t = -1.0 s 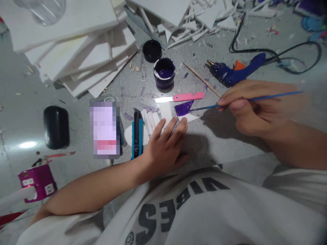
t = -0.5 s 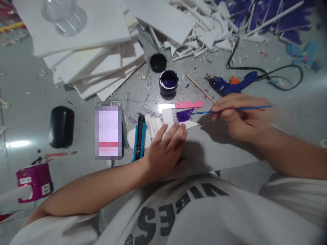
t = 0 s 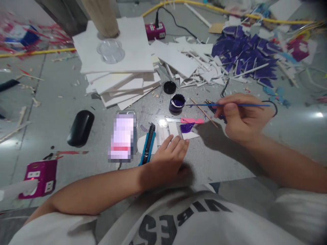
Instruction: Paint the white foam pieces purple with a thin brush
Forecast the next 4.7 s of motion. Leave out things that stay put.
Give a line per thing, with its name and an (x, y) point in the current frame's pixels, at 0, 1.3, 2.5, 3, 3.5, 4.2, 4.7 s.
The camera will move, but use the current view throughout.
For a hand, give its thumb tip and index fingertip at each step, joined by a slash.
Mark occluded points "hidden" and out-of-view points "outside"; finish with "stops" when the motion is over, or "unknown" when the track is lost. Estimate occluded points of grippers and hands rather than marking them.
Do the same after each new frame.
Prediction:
thin blue paintbrush: (228, 105) (221, 117) (215, 129) (217, 128) (215, 129) (221, 129) (227, 129)
right hand: (219, 103)/(212, 105) (219, 116)/(211, 116) (207, 130)/(202, 131) (207, 129)/(203, 131) (205, 129)/(202, 132) (210, 130)/(205, 132) (215, 131)/(211, 131)

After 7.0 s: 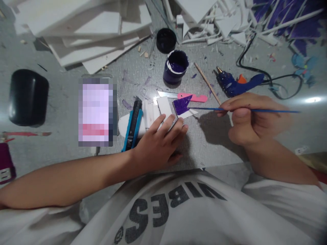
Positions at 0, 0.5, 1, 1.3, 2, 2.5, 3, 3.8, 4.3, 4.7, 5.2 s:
thin blue paintbrush: (244, 110) (237, 113) (229, 114) (235, 108) (240, 114) (243, 112) (238, 116) (229, 119) (225, 121) (222, 122) (222, 120)
right hand: (224, 110)/(215, 111) (219, 116)/(212, 116) (215, 117)/(207, 115) (219, 110)/(210, 111) (218, 116)/(213, 116) (224, 113)/(216, 114) (219, 117)/(212, 118) (212, 120)/(209, 121) unknown

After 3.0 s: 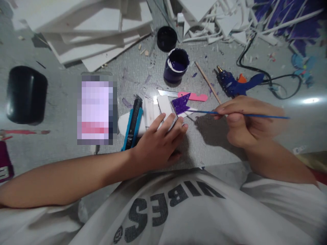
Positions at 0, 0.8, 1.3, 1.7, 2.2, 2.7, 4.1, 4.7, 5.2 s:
thin blue paintbrush: (239, 114) (229, 118) (225, 120) (222, 121) (222, 119) (229, 115) hidden (232, 103) (227, 105)
right hand: (219, 116)/(213, 117) (212, 119)/(210, 120) unknown

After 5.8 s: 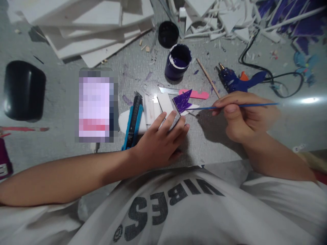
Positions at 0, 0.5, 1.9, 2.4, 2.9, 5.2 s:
thin blue paintbrush: (232, 106) (235, 107) (238, 111) (243, 109) (237, 112) (238, 110)
right hand: (220, 107)/(210, 107) (218, 109)/(210, 108) (222, 111)/(211, 111) (226, 109)/(215, 110) (222, 113)/(212, 114) (221, 111)/(211, 112)

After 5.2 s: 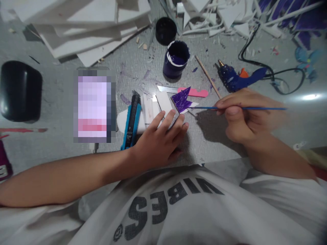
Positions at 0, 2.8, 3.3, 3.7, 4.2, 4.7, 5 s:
thin blue paintbrush: (237, 108) (244, 96) (246, 95) (248, 95) (250, 94) (250, 29) (222, 30)
right hand: (220, 108)/(210, 110) (228, 94)/(216, 104) unknown

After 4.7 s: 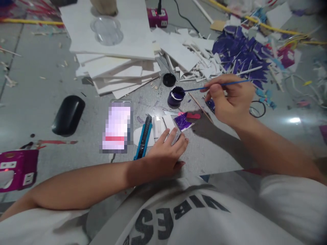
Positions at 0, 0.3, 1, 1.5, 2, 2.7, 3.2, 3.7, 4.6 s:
thin blue paintbrush: (216, 86) (203, 84) (206, 81) (218, 116) (216, 117) (223, 117) (224, 119) (225, 120) (221, 120)
right hand: (210, 86)/(200, 89) (196, 84)/(189, 88) (204, 78)/(196, 87) (214, 113)/(208, 116) (209, 116)/(203, 119) (215, 116)/(208, 121) (214, 119)/(206, 120) (215, 119)/(208, 122) (215, 122)/(206, 123)

